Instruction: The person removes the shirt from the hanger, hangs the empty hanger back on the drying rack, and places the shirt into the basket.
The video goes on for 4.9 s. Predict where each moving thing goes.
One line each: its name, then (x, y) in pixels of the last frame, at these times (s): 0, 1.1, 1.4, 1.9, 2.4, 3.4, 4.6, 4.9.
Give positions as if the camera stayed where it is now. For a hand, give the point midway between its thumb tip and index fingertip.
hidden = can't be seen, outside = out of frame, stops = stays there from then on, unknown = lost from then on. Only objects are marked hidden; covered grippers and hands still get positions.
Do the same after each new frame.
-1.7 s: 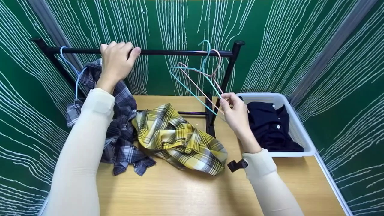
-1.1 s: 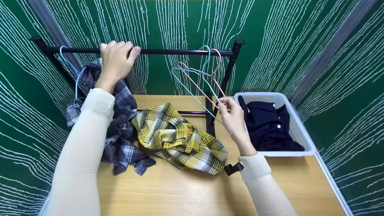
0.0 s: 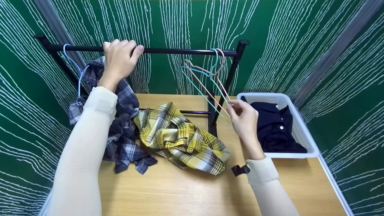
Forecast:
yellow plaid shirt: (182, 139) (182, 139) (182, 139) (182, 139) (182, 139) (178, 136) (186, 139) (198, 137)
left hand: (146, 49) (146, 48) (146, 46) (159, 87) (168, 111) (176, 128) (183, 127) (192, 128)
right hand: (236, 103) (248, 115) (247, 122) (238, 134) (219, 143) (198, 145) (209, 141) (219, 139)

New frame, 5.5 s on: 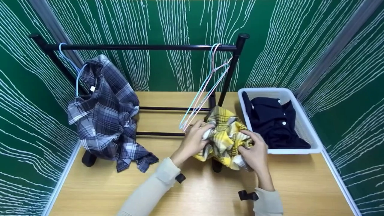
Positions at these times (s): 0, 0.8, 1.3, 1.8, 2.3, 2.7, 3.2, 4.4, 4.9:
yellow plaid shirt: (225, 137) (275, 123) (302, 108) (280, 121) (278, 120) (276, 122) (274, 122) (278, 124) (278, 124)
left hand: (220, 131) (267, 119) (294, 109) (286, 126) (284, 132) (284, 135) (284, 135) (276, 139) (250, 133)
right hand: (249, 138) (303, 124) (331, 102) (303, 111) (291, 117) (287, 120) (284, 121) (286, 121) (294, 115)

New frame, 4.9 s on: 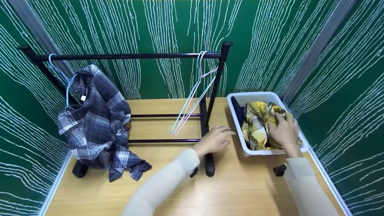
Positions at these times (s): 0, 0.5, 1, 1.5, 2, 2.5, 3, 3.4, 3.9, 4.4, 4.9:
navy and grey plaid shirt: (97, 120) (97, 120) (97, 120) (97, 120) (97, 120) (97, 120) (97, 120) (107, 120) (113, 124) (114, 126) (115, 127)
blue wire hanger: (70, 85) (70, 85) (70, 85) (70, 85) (70, 85) (70, 85) (69, 83) (82, 84) (95, 84) stops
left hand: (240, 135) (206, 134) (171, 124) (136, 112) (96, 90) (68, 79) (77, 73) (94, 74) (105, 77) (105, 79) (92, 75)
right hand: (280, 117) (268, 116) (248, 122) (236, 126) (233, 130) (235, 133) (238, 135) (237, 136) (229, 132) (219, 129) (216, 130)

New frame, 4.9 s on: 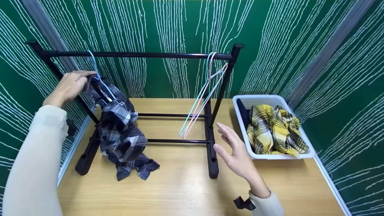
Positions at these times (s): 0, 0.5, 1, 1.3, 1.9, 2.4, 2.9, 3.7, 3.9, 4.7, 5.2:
navy and grey plaid shirt: (120, 125) (123, 125) (130, 123) (136, 120) (147, 114) (159, 115) (169, 119) (179, 127) stops
blue wire hanger: (102, 85) (104, 84) (107, 83) (109, 78) (119, 71) (135, 74) (147, 77) (167, 87) (169, 88) (171, 93) (172, 94)
left hand: (98, 73) (101, 76) (102, 77) (104, 72) (114, 65) (128, 67) (141, 70) (158, 80) (159, 83) (153, 88) (160, 89)
right hand: (223, 133) (225, 134) (226, 134) (226, 131) (225, 117) (216, 95) (203, 83) (208, 96) (211, 98) (214, 100) (214, 101)

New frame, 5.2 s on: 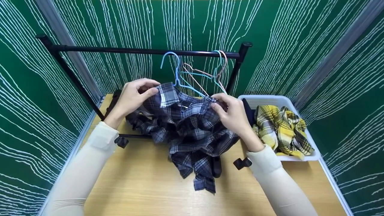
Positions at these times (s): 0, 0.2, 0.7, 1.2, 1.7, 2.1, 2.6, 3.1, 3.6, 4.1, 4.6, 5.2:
blue wire hanger: (178, 91) (178, 91) (177, 91) (176, 90) (174, 91) (171, 91) (167, 91) (165, 91) stops
left hand: (166, 86) (170, 85) (178, 83) (182, 80) (184, 81) (181, 81) (176, 80) (175, 80) stops
right hand: (219, 100) (219, 100) (218, 101) (216, 101) (214, 103) (218, 105) (225, 106) (233, 109) (235, 111) (237, 112) (236, 114) (233, 117)

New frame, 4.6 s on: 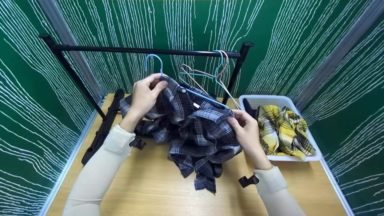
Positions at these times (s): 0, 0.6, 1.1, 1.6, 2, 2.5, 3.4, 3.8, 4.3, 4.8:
navy and grey plaid shirt: (188, 127) (187, 127) (187, 128) (188, 129) (188, 129) (189, 130) (187, 130) (187, 130) (184, 131) (182, 132)
blue wire hanger: (165, 90) (164, 89) (164, 90) (165, 91) (168, 92) (172, 94) (185, 97) (193, 97) (199, 97) (204, 97)
left hand: (175, 79) (174, 78) (174, 78) (176, 79) (178, 81) (182, 84) (179, 84) (175, 83) (169, 84) (166, 87)
right hand: (237, 114) (234, 116) (227, 119) (234, 100) (215, 95) (203, 97) (216, 96) (223, 96) (230, 96) (236, 96)

